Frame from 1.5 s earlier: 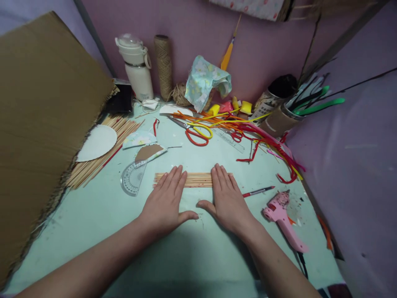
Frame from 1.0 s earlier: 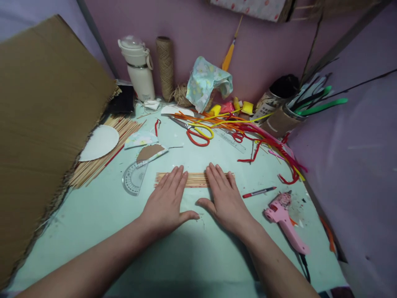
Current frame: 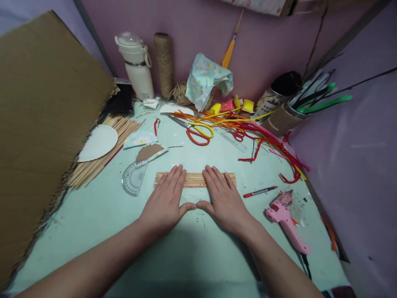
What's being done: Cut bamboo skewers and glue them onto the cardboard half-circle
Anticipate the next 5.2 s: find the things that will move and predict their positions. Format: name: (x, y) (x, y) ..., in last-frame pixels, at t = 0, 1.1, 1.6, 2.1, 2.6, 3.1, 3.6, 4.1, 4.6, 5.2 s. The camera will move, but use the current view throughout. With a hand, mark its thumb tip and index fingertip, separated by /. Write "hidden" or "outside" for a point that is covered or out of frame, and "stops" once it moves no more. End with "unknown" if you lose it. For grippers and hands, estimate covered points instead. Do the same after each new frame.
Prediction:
clear plastic protractor: (132, 179) (132, 179) (127, 175) (150, 172) (155, 170) (157, 172) (129, 174) (132, 182) stops
left hand: (196, 203)/(186, 172) (196, 201)/(187, 171) (138, 175)/(124, 172) (147, 175)/(143, 174) (153, 175)/(151, 177) (156, 176)/(152, 177) (133, 172)/(118, 164) (215, 217)/(199, 171) (213, 214)/(199, 172) (214, 209)/(200, 170)

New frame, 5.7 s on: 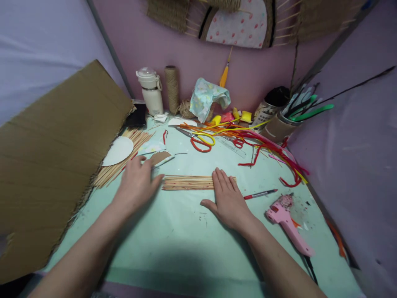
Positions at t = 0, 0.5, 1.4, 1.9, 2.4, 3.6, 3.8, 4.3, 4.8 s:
clear plastic protractor: (147, 178) (149, 173) (211, 179) (208, 183) stops
left hand: (165, 174)/(156, 162) (163, 173)/(153, 163) (209, 189)/(210, 178) (207, 191)/(208, 177) stops

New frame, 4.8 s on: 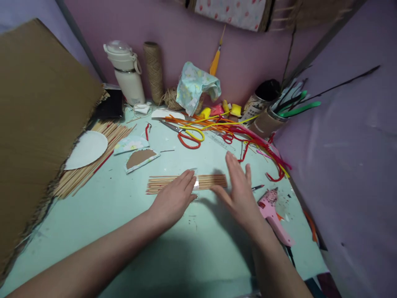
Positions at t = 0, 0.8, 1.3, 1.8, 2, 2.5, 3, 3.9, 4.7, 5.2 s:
left hand: (194, 193)/(195, 178) (191, 192)/(195, 177) (189, 191)/(194, 177) stops
right hand: (211, 184)/(224, 155) (261, 163)/(257, 154) (286, 121)/(282, 119) (306, 98)/(300, 103) (289, 105)/(282, 106) (270, 105)/(268, 110) (273, 96)/(268, 102) (294, 68)/(290, 74) (280, 100)/(276, 97) (272, 99)/(271, 103)

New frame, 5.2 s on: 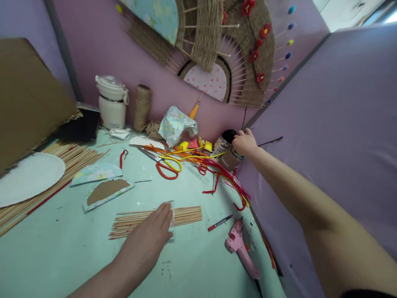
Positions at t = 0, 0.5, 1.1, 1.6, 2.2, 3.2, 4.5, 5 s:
white marker with red tip: hidden hidden (238, 146) (218, 160) (193, 178) (194, 186) (227, 204) (193, 222)
small white marker cap: hidden hidden hidden hidden (180, 180) (187, 183) (170, 181) (170, 181)
left hand: (162, 229)/(172, 211) (163, 229)/(172, 212) (163, 229)/(172, 212) (164, 229)/(173, 212) (164, 229)/(174, 213) (168, 230)/(172, 211) stops

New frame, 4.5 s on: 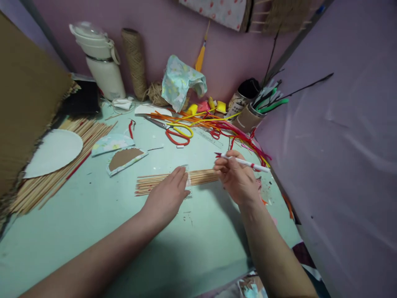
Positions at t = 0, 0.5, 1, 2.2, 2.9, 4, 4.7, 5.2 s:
white marker with red tip: (243, 162) (207, 181) (208, 181) (208, 181) (208, 182) (208, 181) (208, 182) (222, 175)
right hand: (229, 158)/(227, 157) (193, 182)/(192, 172) (193, 181)/(192, 173) (194, 181)/(192, 174) (194, 181)/(192, 176) (194, 182)/(193, 175) (194, 182)/(192, 175) (210, 168)/(201, 169)

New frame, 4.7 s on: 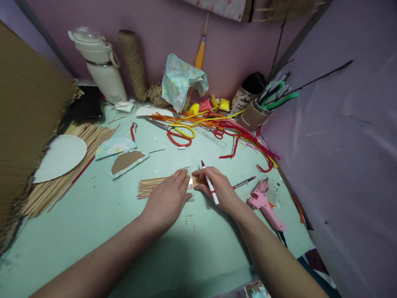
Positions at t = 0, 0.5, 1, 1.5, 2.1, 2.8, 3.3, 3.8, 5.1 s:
white marker with red tip: (210, 184) (224, 177) (212, 176) (212, 177) (211, 195) (212, 203) (220, 198) (222, 189) (224, 182)
left hand: (188, 193)/(188, 176) (188, 192)/(189, 177) (188, 191)/(189, 177) (188, 192)/(189, 177) (188, 193)/(189, 176) (188, 193)/(188, 177) (188, 193)/(188, 176) (190, 192)/(189, 176) (189, 187)/(182, 160)
right hand: (196, 184)/(194, 177) (211, 170)/(202, 172) (202, 173)/(204, 177) (201, 174)/(203, 179) (200, 185)/(203, 191) (201, 192)/(206, 196) (206, 189)/(212, 195) (211, 179)/(215, 186) (214, 174)/(217, 179)

